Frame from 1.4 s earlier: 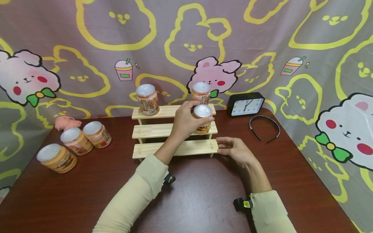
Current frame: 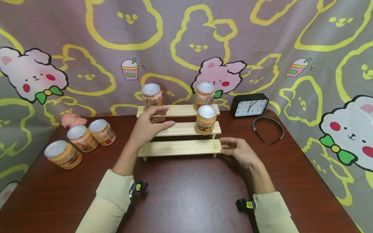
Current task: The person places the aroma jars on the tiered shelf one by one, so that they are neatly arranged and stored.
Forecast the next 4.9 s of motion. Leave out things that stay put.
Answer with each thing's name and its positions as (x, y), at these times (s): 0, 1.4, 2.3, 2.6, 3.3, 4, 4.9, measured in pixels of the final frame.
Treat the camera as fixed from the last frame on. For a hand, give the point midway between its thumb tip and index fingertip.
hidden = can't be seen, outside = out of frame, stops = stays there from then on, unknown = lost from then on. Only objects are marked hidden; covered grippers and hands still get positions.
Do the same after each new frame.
orange aroma jar with silver lid: (63, 155) (63, 155) (63, 155) (63, 155) (63, 155) (67, 155) (72, 152)
left hand: (170, 115) (118, 117) (79, 124) (68, 128) (58, 138) (63, 144) (65, 141)

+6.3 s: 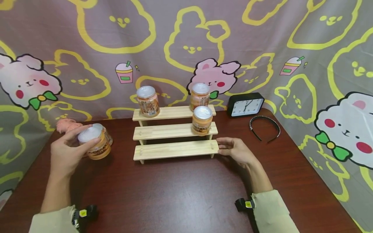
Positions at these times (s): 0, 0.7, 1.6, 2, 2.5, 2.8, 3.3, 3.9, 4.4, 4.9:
orange aroma jar with silver lid: (95, 142) (109, 142) (126, 135) (135, 129) (141, 126) (144, 124) (147, 124) stops
left hand: (92, 133) (107, 131) (126, 125) (134, 119) (141, 116) (144, 115) (147, 114) (150, 114) (149, 115) (144, 115)

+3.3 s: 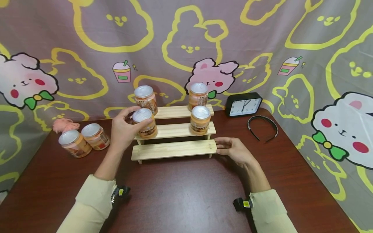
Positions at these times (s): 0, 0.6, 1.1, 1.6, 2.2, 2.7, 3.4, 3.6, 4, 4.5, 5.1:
left hand: (145, 114) (147, 114) (147, 115) (141, 114) (104, 114) (73, 121) (58, 128) (60, 130) (66, 133) (71, 135) (68, 137)

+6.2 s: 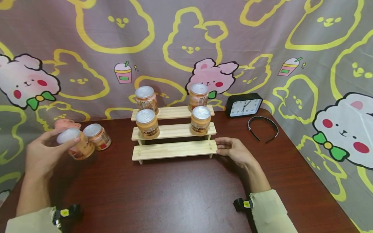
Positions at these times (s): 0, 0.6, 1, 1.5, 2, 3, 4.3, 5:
orange aroma jar with silver lid: (76, 144) (88, 142) (98, 142) (111, 144) (123, 144) (139, 142) (176, 145) (190, 142)
left hand: (70, 133) (85, 133) (93, 133) (106, 135) (118, 136) (137, 136) (177, 138) (192, 135)

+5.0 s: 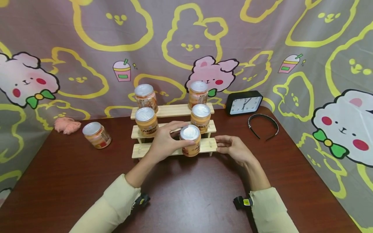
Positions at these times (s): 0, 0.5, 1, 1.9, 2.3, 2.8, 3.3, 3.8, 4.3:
orange aroma jar with silver lid: (190, 140) (198, 142) (199, 142) (203, 142) stops
left hand: (192, 134) (200, 136) (202, 137) (206, 137) (206, 136) (198, 137) (184, 140) (167, 141) (140, 135)

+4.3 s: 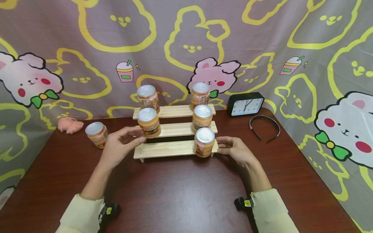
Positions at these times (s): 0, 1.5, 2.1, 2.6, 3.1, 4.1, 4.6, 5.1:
orange aroma jar with silver lid: (98, 135) (98, 135) (101, 136) (103, 140) (113, 139) (129, 142) (137, 144) (143, 145)
left hand: (142, 135) (92, 123) (96, 128) (96, 135) (106, 134) (124, 137) (133, 139) (140, 140)

